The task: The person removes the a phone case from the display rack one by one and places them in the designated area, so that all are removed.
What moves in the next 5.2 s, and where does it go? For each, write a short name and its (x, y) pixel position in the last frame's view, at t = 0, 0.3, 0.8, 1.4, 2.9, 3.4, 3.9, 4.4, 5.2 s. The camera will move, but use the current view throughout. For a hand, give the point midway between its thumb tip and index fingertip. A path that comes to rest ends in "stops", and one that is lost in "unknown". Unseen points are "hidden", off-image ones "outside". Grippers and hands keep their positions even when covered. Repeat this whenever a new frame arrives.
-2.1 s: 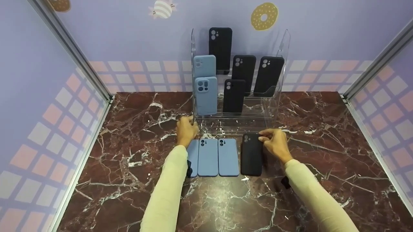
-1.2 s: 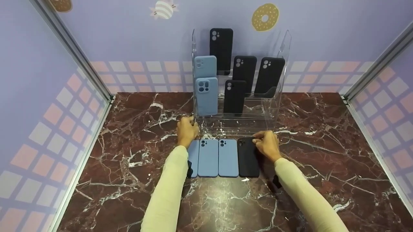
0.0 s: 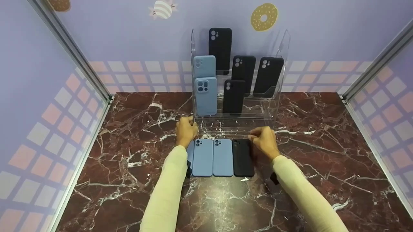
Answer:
black phone case: (234, 97) (234, 97) (234, 97) (234, 96) (242, 96) (258, 109) (266, 130) (268, 148) (266, 157)
right hand: (247, 131) (248, 119) (247, 92) (241, 81) (253, 81) (269, 93) (275, 111) (276, 128) (271, 134)

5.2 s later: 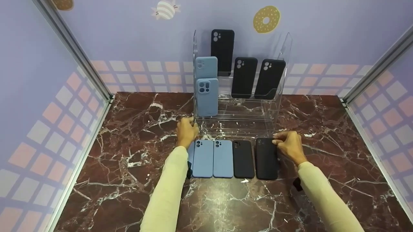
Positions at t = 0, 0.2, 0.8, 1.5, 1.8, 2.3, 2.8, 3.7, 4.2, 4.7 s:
black phone case: (267, 159) (266, 159) (263, 160) (257, 160) stops
light blue phone case: (190, 155) (190, 155) (190, 155) (173, 148) stops
right hand: (271, 136) (270, 137) (267, 138) (261, 138) (260, 139) (252, 132) (232, 105) (211, 85) (212, 84) (215, 88)

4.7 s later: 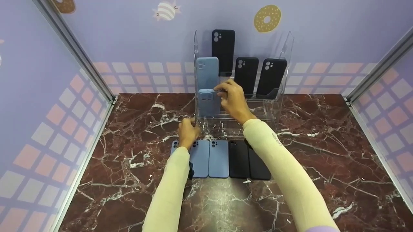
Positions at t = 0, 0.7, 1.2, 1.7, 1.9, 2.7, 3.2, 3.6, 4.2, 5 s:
light blue phone case with large camera cutout: (209, 103) (223, 96) (253, 112) (278, 136) (282, 142) (285, 160) (283, 160) (281, 160) stops
right hand: (216, 89) (236, 82) (266, 97) (288, 118) (289, 122) (289, 136) (285, 137) (282, 137) (281, 137) (287, 105)

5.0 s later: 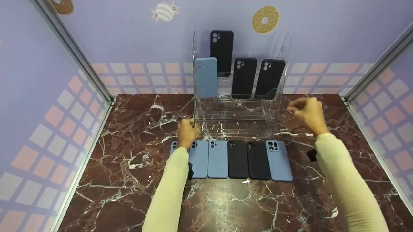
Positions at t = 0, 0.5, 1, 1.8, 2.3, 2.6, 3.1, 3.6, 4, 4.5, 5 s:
black phone case: (270, 79) (270, 79) (270, 79) (270, 82) (273, 77) (276, 72) (303, 77) (312, 110) (308, 132) (303, 149) (301, 156)
right hand: (286, 105) (287, 75) (277, 66) (283, 66) (287, 65) (294, 60) (326, 67) (330, 97) (321, 115) (310, 127) (303, 134)

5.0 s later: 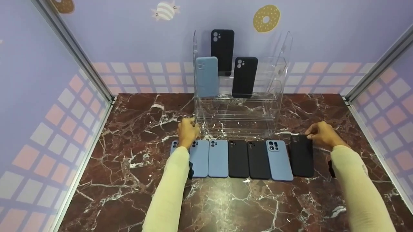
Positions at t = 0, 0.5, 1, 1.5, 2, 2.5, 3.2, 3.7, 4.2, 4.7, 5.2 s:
black phone case: (245, 77) (245, 77) (245, 77) (245, 77) (245, 77) (245, 77) (245, 77) (244, 78) (246, 81) (249, 74) (282, 73)
right hand: (304, 134) (301, 137) (299, 138) (298, 135) (293, 115) (281, 89) (253, 65) (249, 63) (255, 65) (266, 60) (302, 60)

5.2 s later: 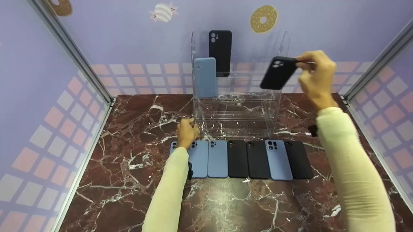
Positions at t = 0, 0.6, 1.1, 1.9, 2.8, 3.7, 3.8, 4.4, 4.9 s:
black phone case: (279, 73) (318, 96) (324, 130) (323, 154) (321, 160) stops
right hand: (299, 60) (338, 84) (334, 111) (326, 131) (322, 139) (309, 131) (304, 130) (258, 107) (221, 84)

